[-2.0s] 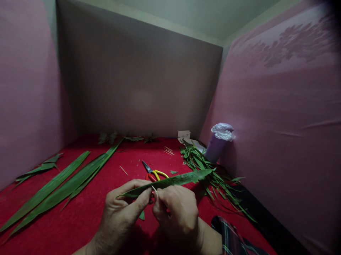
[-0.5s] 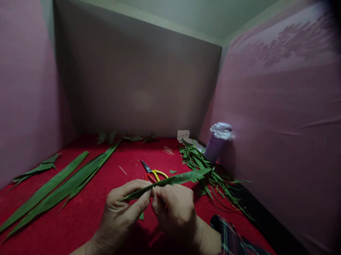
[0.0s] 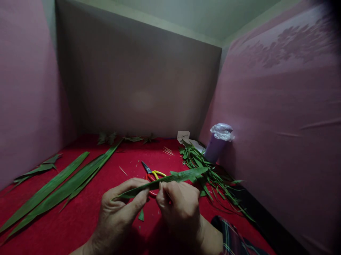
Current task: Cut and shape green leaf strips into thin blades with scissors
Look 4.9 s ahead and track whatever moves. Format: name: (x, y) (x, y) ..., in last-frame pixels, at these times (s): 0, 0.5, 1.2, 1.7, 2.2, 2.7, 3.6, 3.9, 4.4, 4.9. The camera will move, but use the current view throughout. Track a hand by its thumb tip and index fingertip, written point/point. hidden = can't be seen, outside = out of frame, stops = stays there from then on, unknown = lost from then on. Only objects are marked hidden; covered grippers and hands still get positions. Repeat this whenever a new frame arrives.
long green leaf: (158, 183) (156, 184) (152, 184) (152, 184) (152, 183) (150, 183) stops
wooden toothpick: (160, 183) (156, 186) (153, 187) (153, 187) (153, 189) stops
left hand: (148, 190)/(152, 191) (151, 190)/(155, 184) (149, 186)/(152, 189) (150, 187)/(153, 186) (149, 186)/(153, 186) (148, 191)/(154, 181) stops
right hand: (164, 187)/(161, 196) (159, 192)/(155, 198) (160, 196)/(156, 203) (159, 196)/(156, 202) (160, 198)/(158, 208) (161, 200)/(157, 208) (162, 197)/(160, 204) (162, 197)/(159, 204) (161, 197)/(158, 202) (160, 197)/(157, 201)

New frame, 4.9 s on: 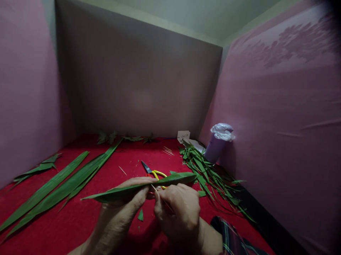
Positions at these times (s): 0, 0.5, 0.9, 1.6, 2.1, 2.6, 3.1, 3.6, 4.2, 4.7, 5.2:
long green leaf: (148, 185) (148, 185) (148, 186) (147, 186) (147, 186) (146, 185) (145, 186) (145, 188) (143, 193) stops
left hand: (148, 187)/(152, 182) (147, 188)/(155, 182) (149, 193)/(155, 185) (149, 193)/(154, 183) (149, 192)/(154, 180) (148, 190)/(152, 181) (146, 192)/(149, 184) (146, 194)/(150, 188) (145, 197)/(149, 190) (144, 200)/(151, 192) (143, 198)/(150, 185)
right hand: (159, 197)/(156, 202) (159, 197)/(156, 203) (159, 198)/(155, 204) (158, 196)/(154, 204) (158, 194)/(153, 201) (153, 187)/(155, 199) (154, 192)/(153, 201) (154, 192)/(153, 202) (155, 197)/(153, 201) (159, 191)/(156, 196) (163, 186)/(159, 188)

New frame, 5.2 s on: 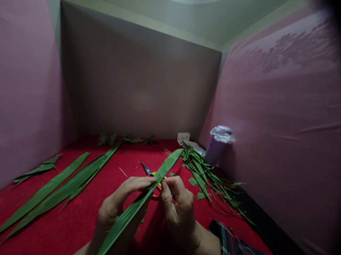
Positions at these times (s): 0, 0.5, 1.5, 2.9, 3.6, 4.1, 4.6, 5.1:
long green leaf: (145, 196) (138, 199) (137, 196) (132, 185) (132, 185) (131, 187) (130, 188) (129, 189)
left hand: (144, 199)/(151, 186) (147, 197)/(152, 194) (148, 193)/(150, 191) (148, 183)/(148, 185) stops
right hand: (163, 188)/(159, 190) (158, 198)/(153, 201) (160, 195)/(158, 200) (160, 195)/(158, 197) (161, 195)/(158, 197) (159, 198)/(155, 200) stops

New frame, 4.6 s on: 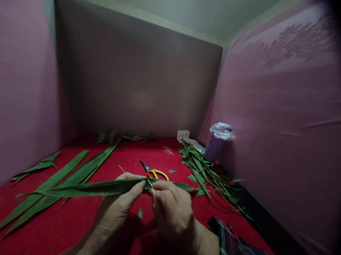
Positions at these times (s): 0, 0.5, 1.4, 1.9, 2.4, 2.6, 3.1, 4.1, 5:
long green leaf: (128, 186) (127, 186) (128, 184) (124, 191) (122, 195) (122, 194) (120, 192) (111, 193) (113, 192)
wooden toothpick: (150, 183) (150, 184) (151, 185) (151, 185) (152, 184) (154, 181) (158, 179) (152, 184) (154, 183)
left hand: (144, 180)/(144, 181) (144, 180)/(144, 182) (147, 181)/(145, 184) (149, 181)/(147, 184) (148, 183)/(148, 184) (148, 182)/(149, 183) (145, 180)/(145, 181) (148, 186)/(149, 186) (148, 183)/(148, 184)
right hand: (156, 196)/(151, 199) (155, 195)/(150, 198) (155, 193)/(152, 196) (156, 193)/(154, 202) (156, 191)/(155, 204) (158, 190)/(158, 201) (162, 183)/(162, 195) (155, 193)/(154, 200) (156, 190)/(154, 197)

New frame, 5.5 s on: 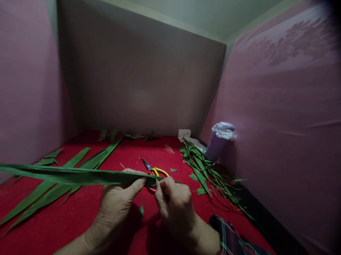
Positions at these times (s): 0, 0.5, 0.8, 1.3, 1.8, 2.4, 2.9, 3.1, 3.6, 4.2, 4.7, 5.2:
long green leaf: (118, 178) (116, 175) (107, 171) (109, 167) (143, 184) (143, 187) (141, 172) (142, 171) (148, 175) (153, 167) (144, 171) (142, 170)
wooden toothpick: (157, 180) (161, 169) (169, 161) (180, 156) hidden hidden hidden hidden hidden hidden hidden hidden
left hand: (146, 177)/(146, 178) (141, 171)/(141, 173) (135, 166)/(133, 167) (133, 165)/(131, 166) (153, 187)/(151, 189) (153, 191)/(150, 188) (144, 169)/(145, 174) (146, 172)/(148, 173) (152, 179)/(157, 178) (151, 174)/(147, 170) (149, 173)/(152, 171) (148, 174)/(152, 170)
right hand: (160, 186)/(159, 194) (166, 177)/(164, 185) (172, 167)/(170, 175) (182, 158)/(181, 163) (167, 165)/(167, 172) (156, 179)/(157, 187) (160, 176)/(159, 180) (159, 177)/(157, 177) (157, 177)/(154, 181) (162, 174)/(159, 176) (161, 178)/(157, 177) (159, 180)/(154, 179)

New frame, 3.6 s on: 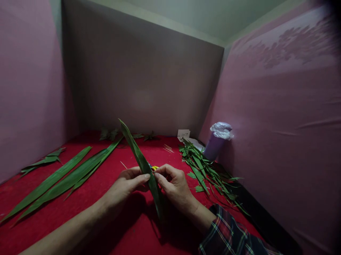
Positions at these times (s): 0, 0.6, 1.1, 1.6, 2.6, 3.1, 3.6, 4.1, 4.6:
long green leaf: (148, 171) (153, 164) (144, 167) (142, 167) (140, 171) (138, 171) (130, 165) stops
red and yellow scissors: (153, 168) (153, 168) (153, 168) (153, 168) (153, 169) (156, 171) (154, 174) (153, 179) (153, 180)
left hand: (151, 175)/(156, 174) (151, 170)/(147, 167) (149, 169)/(152, 167) (148, 170)/(152, 167) (139, 162)/(134, 155) (139, 162)/(135, 156) (131, 157)/(127, 154) (131, 155)/(125, 151) (131, 155)/(126, 151)
right hand: (156, 174)/(153, 178) (161, 171)/(158, 173) (160, 174)/(156, 174) (159, 176)/(154, 175) (161, 173)/(162, 175) (160, 180)/(158, 173) (149, 192)/(151, 176) (149, 193)/(151, 186) (149, 192)/(151, 188)

